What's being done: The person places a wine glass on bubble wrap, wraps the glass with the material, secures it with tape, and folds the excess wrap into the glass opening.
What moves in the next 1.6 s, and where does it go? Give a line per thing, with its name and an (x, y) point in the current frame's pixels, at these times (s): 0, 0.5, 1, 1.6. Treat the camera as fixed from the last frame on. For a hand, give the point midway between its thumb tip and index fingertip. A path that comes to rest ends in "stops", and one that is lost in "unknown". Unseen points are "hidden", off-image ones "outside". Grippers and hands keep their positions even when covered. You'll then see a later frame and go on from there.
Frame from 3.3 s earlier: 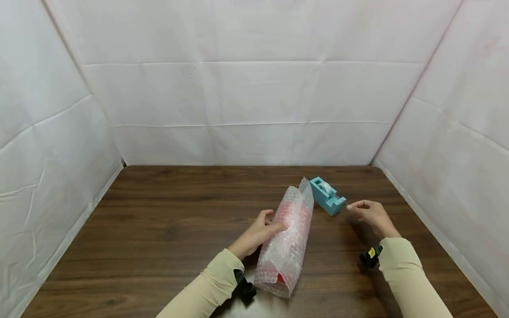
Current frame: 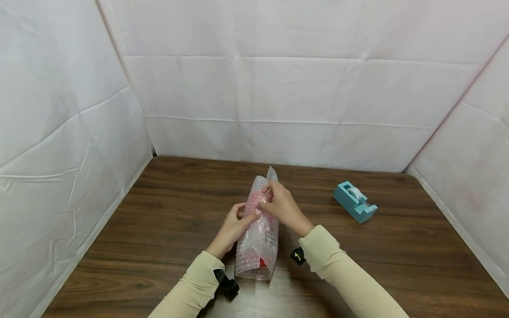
right hand: (263, 198) (276, 189) stops

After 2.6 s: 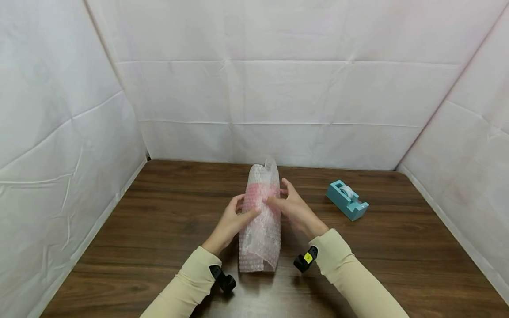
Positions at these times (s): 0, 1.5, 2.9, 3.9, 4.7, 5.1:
red wine glass in bubble wrap: (261, 217) (265, 203) (264, 208) (264, 213) stops
left hand: (255, 201) (259, 197) (262, 202) stops
right hand: (277, 187) (280, 187) (274, 204) (275, 213) (277, 214) (276, 203)

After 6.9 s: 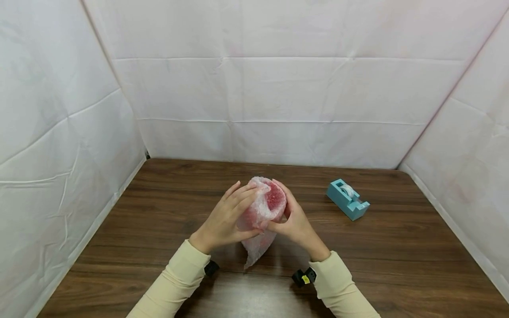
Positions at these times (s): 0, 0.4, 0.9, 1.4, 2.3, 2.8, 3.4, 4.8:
red wine glass in bubble wrap: (263, 216) (263, 218) (264, 219) (263, 219) (264, 217) (265, 216) (265, 197) (269, 177)
left hand: (264, 211) (263, 220) (259, 218) (264, 222) (259, 201) (262, 205) (261, 189) (263, 169)
right hand: (268, 199) (267, 200) (267, 199) (266, 200) (270, 196) (273, 194) (277, 184) (280, 165)

